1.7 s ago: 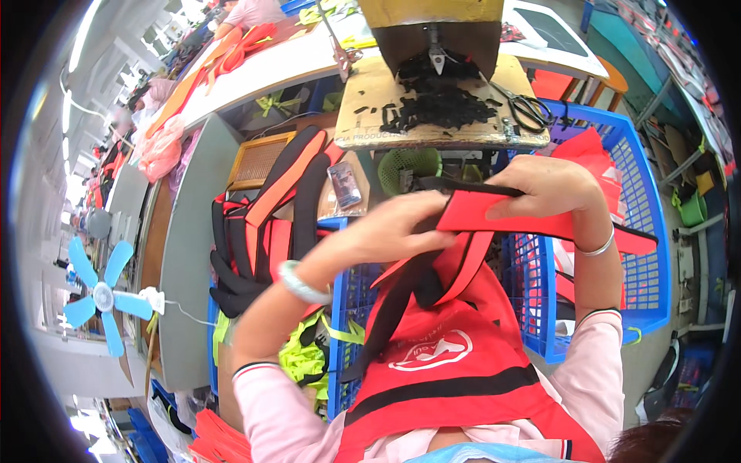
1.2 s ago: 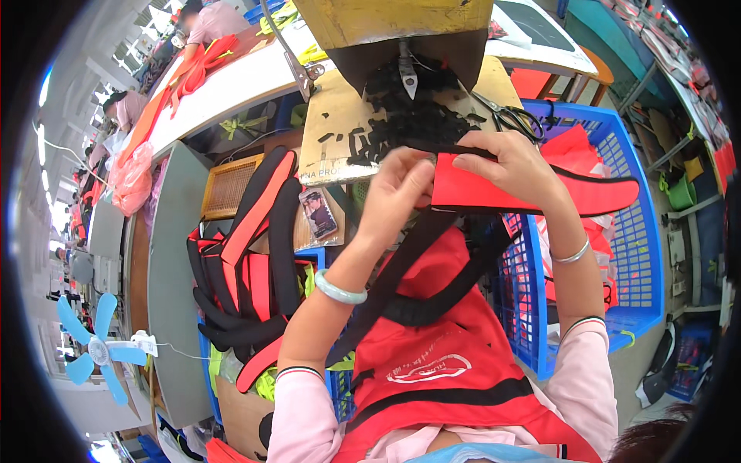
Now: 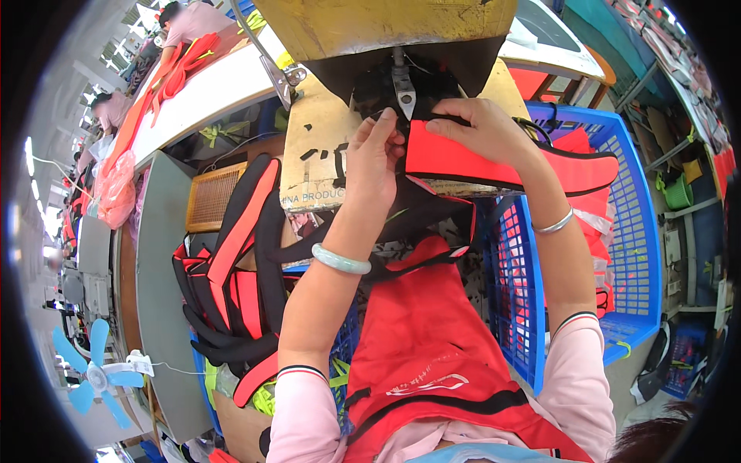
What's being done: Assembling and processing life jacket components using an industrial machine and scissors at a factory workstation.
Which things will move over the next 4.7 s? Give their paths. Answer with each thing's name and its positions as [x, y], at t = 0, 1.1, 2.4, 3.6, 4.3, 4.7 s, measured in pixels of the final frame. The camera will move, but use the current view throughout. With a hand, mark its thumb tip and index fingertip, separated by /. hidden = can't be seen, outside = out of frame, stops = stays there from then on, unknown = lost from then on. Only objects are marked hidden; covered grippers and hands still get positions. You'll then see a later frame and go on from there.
red and black padded fabric strips: [463, 160] [432, 230] [380, 229] [449, 329] [448, 295] [427, 191]
left hand: [388, 110]/[390, 116] [414, 217]/[405, 202] [379, 210]/[377, 193] [470, 329]/[461, 322] [431, 285]/[425, 272] [402, 169]/[391, 154]
right hand: [431, 128]/[436, 121] [472, 211]/[473, 191] [551, 223]/[553, 216] [573, 286]/[565, 287] [478, 276]/[484, 262] [454, 163]/[460, 160]

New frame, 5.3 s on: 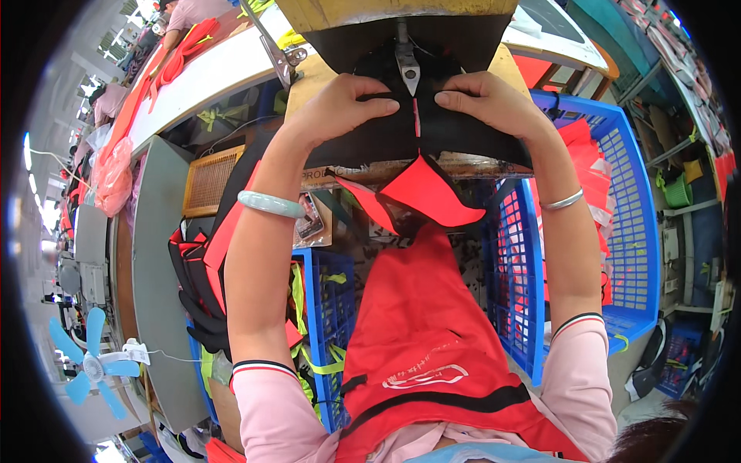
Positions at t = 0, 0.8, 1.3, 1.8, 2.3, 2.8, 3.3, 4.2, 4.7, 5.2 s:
red and black padded fabric strips: [417, 133] [386, 271] [448, 300] [421, 165] [415, 131] [479, 163] [446, 274] [391, 256] [384, 162] [381, 146]
left hand: [395, 108]/[385, 100] [365, 259]/[369, 237] [426, 289]/[417, 280] [390, 142]/[380, 128] [388, 109]/[380, 107] [314, 124]/[330, 162] [426, 247]/[431, 242] [419, 202]/[412, 187] [394, 118]/[387, 110] [394, 102]/[386, 103]
right hand: [437, 100]/[444, 104] [422, 268]/[420, 247] [474, 276]/[473, 250] [442, 144]/[450, 129] [433, 111]/[440, 103] [481, 133]/[485, 128] [505, 211]/[503, 198] [452, 187]/[452, 178] [429, 106]/[427, 113] [426, 86]/[425, 96]

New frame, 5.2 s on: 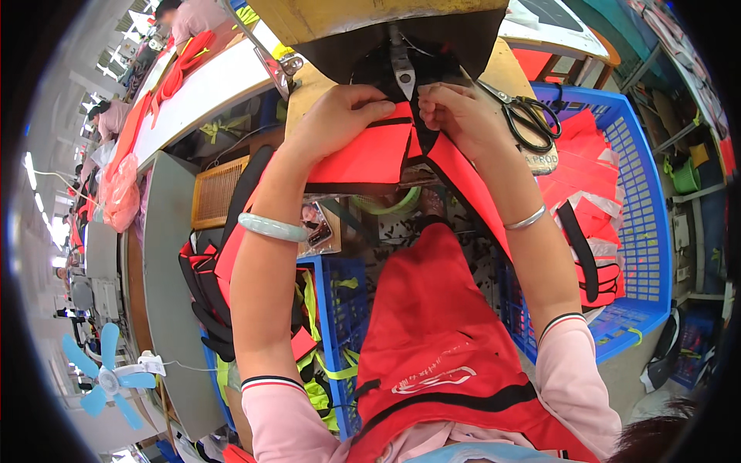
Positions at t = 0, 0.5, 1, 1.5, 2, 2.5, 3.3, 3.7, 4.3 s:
red and black padded fabric strips: [382, 153] [345, 198] [389, 375] [400, 362] [402, 265] [408, 148] [404, 122] [326, 269] [363, 341]
left hand: [392, 107]/[385, 109] [362, 145]/[355, 138] [418, 348]/[414, 326] [421, 351]/[424, 333] [358, 234]/[348, 218] [366, 149]/[324, 138] [351, 117]/[315, 118] [299, 261]/[312, 241] [365, 270]/[371, 254]
right hand: [424, 89]/[424, 98] [435, 218]/[437, 150] [478, 349]/[468, 345] [479, 330]/[475, 320] [479, 206]/[485, 200] [456, 119]/[470, 124] [468, 81]/[475, 89] [489, 207]/[490, 215] [360, 285]/[359, 257]

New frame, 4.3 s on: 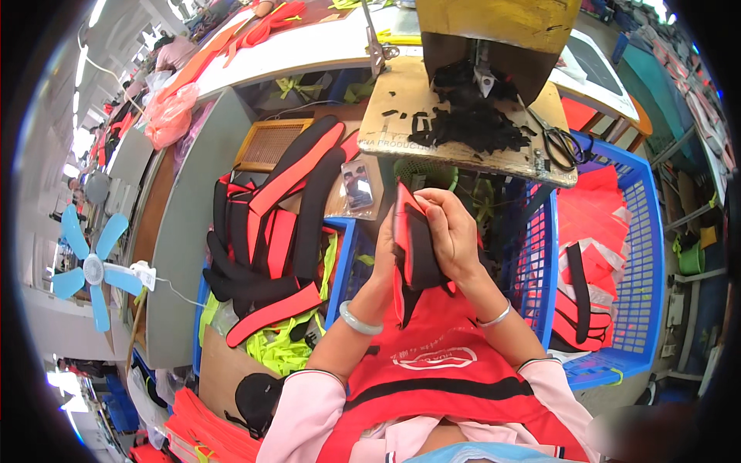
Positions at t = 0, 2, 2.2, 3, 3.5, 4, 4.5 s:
red and black padded fabric strips: [415, 252] [385, 299] [571, 270] [578, 304] stops
red and black padded fabric strips: [272, 289] [272, 289] [272, 289] [260, 270] [242, 313] [402, 349] [467, 319]
neon yellow fabric strip: hidden hidden hidden [296, 303] [258, 405] [344, 422] [416, 381]
left hand: [417, 214]/[424, 204] [346, 237]/[366, 230] [335, 245]/[332, 239] [253, 274]/[243, 273] [214, 328]/[204, 315] [384, 347]/[401, 307] [469, 297]/[465, 292]
right hand: [425, 206]/[424, 192] [413, 249]/[410, 248] [611, 238]/[598, 251] [581, 276]/[581, 272] [427, 302]/[422, 293] [470, 317]/[445, 295] [523, 304]/[511, 285]

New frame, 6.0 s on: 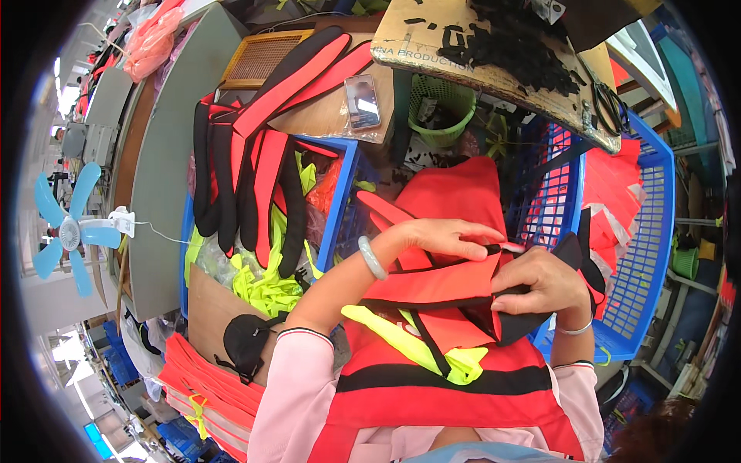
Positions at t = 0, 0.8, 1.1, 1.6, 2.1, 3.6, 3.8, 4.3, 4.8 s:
red and black padded fabric strips: [463, 289] [463, 245] [501, 206] [560, 92] [548, 36] [517, 61] [634, 184] [493, 258] [487, 251]
neon yellow fabric strip: [417, 345] [417, 345] [417, 345] [417, 345] [544, 155] [500, 174] stops
left hand: [484, 257]/[500, 236] [489, 277]/[504, 197] [498, 178]/[501, 157] [519, 83]/[512, 69] [521, 38]/[510, 30] [522, 219]/[532, 212] [506, 203]/[507, 169] [501, 253]/[501, 240] [481, 255]/[473, 240]
right hand: [495, 307]/[497, 295] [496, 248]/[499, 239] [535, 172]/[528, 163] [550, 82]/[543, 82] [548, 39]/[540, 47] [534, 123]/[528, 113] [629, 154]/[625, 136] [607, 258]/[598, 257] [507, 248]/[509, 239]

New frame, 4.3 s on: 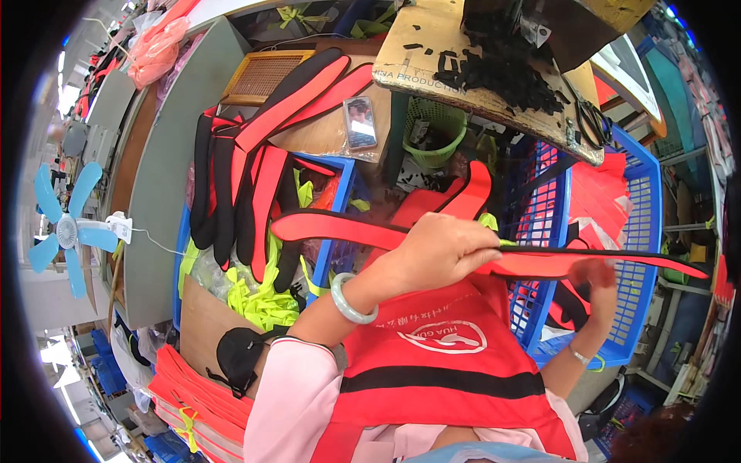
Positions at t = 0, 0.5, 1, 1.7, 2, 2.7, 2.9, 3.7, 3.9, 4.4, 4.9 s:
red and black padded fabric strips: [486, 257] [478, 262] [520, 172] [518, 84] [521, 77] [480, 143] [467, 187] [521, 222] [523, 149] [519, 90] [521, 74]
neon yellow fabric strip: [491, 227] [491, 227] [471, 211] [475, 143] [475, 138] [463, 166] [443, 219] [493, 270] [506, 214] [500, 147] [496, 138]
left hand: [493, 259]/[492, 248] [474, 263]/[466, 250] [506, 150]/[502, 134] [506, 56]/[495, 52] [508, 48]/[500, 48] [469, 102]/[461, 88] [441, 181]/[439, 165] [501, 206]/[497, 181] [505, 125]/[497, 105] [505, 63]/[491, 56] [504, 45]/[492, 42]
right hand: [594, 263]/[585, 263] [498, 257]/[499, 248] [553, 164]/[558, 155] [546, 74]/[546, 73] [546, 66]/[546, 67] [512, 181]/[519, 172] [486, 222]/[492, 211] [555, 221]/[555, 191] [557, 150]/[556, 134] [550, 85]/[544, 77] [552, 68]/[549, 62]

